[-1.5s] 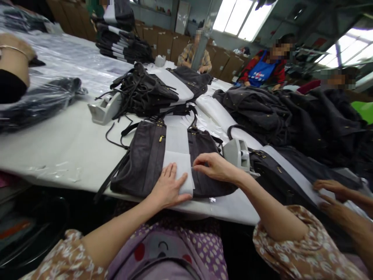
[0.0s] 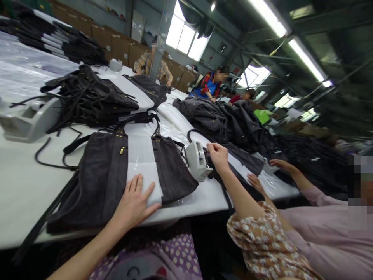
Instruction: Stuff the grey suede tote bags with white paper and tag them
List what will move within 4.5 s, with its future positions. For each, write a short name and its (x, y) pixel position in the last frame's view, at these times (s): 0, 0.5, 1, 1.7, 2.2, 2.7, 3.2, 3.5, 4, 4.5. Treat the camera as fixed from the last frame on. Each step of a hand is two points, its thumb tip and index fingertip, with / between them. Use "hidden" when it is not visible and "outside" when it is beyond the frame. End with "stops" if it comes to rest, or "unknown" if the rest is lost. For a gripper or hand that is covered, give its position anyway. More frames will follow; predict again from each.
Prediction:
piece of clear tape: hidden (209, 165) (210, 165) (211, 181) (190, 180) (148, 158) (144, 157) (148, 159) (147, 162) (147, 162)
piece of clear tape: hidden hidden hidden hidden hidden hidden hidden hidden (214, 162) (209, 168)
right hand: (204, 147)/(203, 150) (209, 162)/(209, 167) (210, 163)/(213, 165) (210, 178)/(211, 183) (191, 178)/(191, 181) (152, 160)/(154, 161) (146, 158)/(147, 148) (148, 163)/(149, 155) (215, 160)/(214, 163) (212, 169)/(209, 169)

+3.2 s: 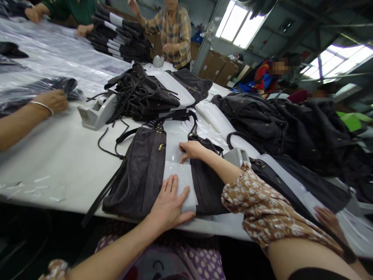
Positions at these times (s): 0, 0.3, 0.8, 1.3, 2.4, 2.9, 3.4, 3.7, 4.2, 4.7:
piece of clear tape: (180, 158) (185, 162) (183, 165) (183, 165) (183, 165) hidden hidden hidden hidden hidden
piece of clear tape: hidden hidden (269, 183) (261, 190) (258, 189) (277, 205) hidden hidden hidden hidden
right hand: (182, 160)/(184, 149) (184, 166)/(186, 158) (272, 181)/(269, 184) (267, 192)/(259, 189) (261, 187)/(262, 190) (282, 205)/(279, 208) (277, 258)/(268, 250) (273, 266)/(265, 250) (274, 271)/(273, 254) (184, 177)/(181, 166)

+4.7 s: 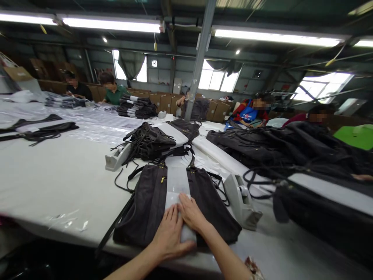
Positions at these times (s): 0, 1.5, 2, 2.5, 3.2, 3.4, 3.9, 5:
grey suede tote bag with white paper band: (177, 202) (180, 192) (180, 209) (187, 214) (179, 227) (178, 226) stops
left hand: (193, 243)/(185, 208) (128, 209)/(126, 212) (126, 213)/(127, 209) (137, 176)/(140, 171) (117, 217)/(119, 208) (118, 215)/(121, 206) (116, 217)/(121, 210) (111, 222)/(114, 217)

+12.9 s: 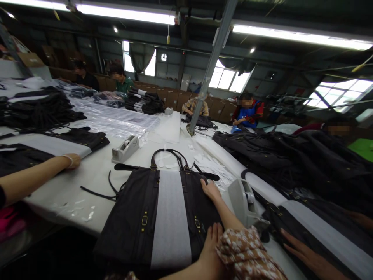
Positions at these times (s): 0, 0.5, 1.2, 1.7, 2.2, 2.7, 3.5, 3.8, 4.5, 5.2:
grey suede tote bag with white paper band: (169, 214) (169, 214) (172, 204) (178, 202) (180, 200) (180, 198) (178, 200) stops
right hand: (203, 179)/(210, 185) (203, 183)/(210, 190) (206, 178)/(208, 183) (212, 182)/(215, 188) unknown

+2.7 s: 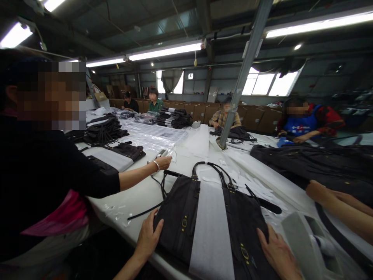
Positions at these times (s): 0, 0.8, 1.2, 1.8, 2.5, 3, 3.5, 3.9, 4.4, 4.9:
white hang tag with printed text: hidden (184, 167) (184, 167) (184, 167) (184, 167) (185, 166) (184, 167) (210, 159) outside outside
white hang tag with barcode: hidden hidden hidden hidden hidden (223, 162) (228, 173) (239, 196) outside outside
left hand: (161, 220)/(159, 209) (158, 221)/(157, 213) (159, 222)/(156, 214) (162, 208)/(156, 195) (185, 161)/(179, 158) (181, 166)/(174, 162) (183, 168)/(180, 166) (212, 166)/(209, 163) outside outside
right hand: (261, 233)/(262, 226) (262, 230)/(268, 228) (263, 232)/(269, 229) (263, 234)/(269, 231) (250, 186)/(253, 181) (223, 163)/(229, 166) unknown

